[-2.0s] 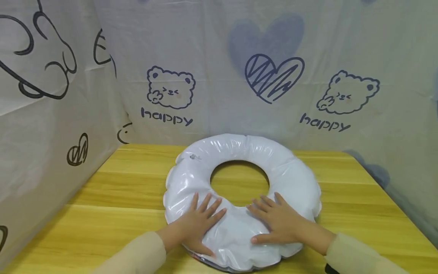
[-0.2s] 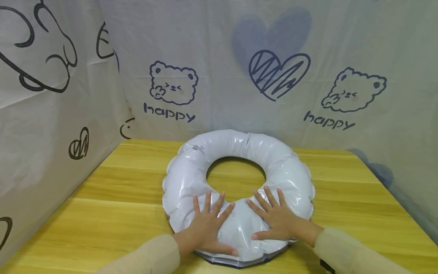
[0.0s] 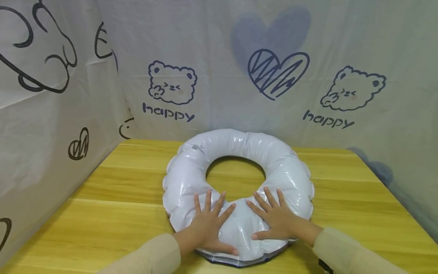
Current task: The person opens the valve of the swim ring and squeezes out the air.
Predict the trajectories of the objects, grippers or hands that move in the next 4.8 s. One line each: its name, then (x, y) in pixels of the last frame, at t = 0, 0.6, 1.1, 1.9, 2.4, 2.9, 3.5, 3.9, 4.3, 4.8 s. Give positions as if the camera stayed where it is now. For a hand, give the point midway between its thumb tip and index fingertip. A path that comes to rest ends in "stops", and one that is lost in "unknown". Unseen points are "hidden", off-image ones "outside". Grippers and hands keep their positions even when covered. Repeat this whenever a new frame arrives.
white inflatable swim ring: (238, 196) (238, 195) (238, 195) (238, 195) (239, 195) (238, 195) (248, 195) stops
left hand: (234, 222) (235, 224) (235, 225) (235, 226) (236, 223) (234, 221) (224, 214) (231, 214) (242, 218) (243, 220)

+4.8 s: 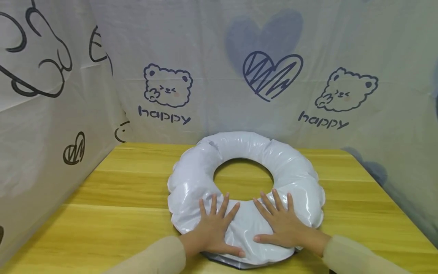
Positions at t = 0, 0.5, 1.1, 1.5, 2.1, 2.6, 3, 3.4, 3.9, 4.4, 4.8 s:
white inflatable swim ring: (246, 198) (245, 198) (246, 198) (245, 198) (244, 198) (231, 198) stops
right hand: (251, 213) (249, 216) (248, 217) (248, 217) (251, 211) (264, 198) (263, 195) (251, 205) (250, 209) (248, 211) (246, 211)

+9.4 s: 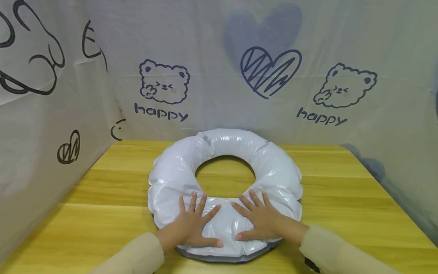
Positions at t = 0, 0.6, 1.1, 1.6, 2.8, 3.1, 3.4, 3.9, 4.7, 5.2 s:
white inflatable swim ring: (225, 194) (225, 195) (226, 195) (224, 193) (223, 184) stops
left hand: (220, 217) (198, 191) (182, 178) (189, 181) (187, 184) stops
right hand: (232, 214) (256, 187) (264, 178) (254, 177) (251, 180) unknown

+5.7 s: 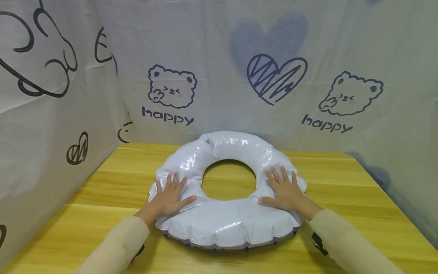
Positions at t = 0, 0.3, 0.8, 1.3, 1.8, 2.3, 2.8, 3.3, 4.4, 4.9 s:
left hand: (191, 184) (203, 189) (221, 205) (227, 217) (226, 223) (226, 226) (226, 221) (211, 209) stops
right hand: (260, 182) (255, 181) (241, 202) (235, 213) (233, 218) (232, 221) (232, 217) (247, 209) unknown

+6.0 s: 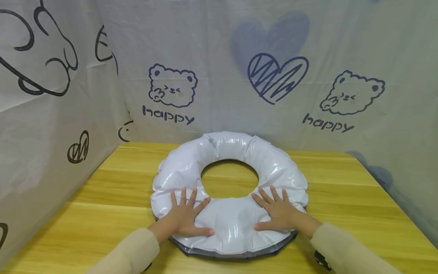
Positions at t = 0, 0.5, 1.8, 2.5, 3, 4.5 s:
right hand: (250, 206) (237, 207) (230, 223) (225, 221) (221, 227) (258, 204)

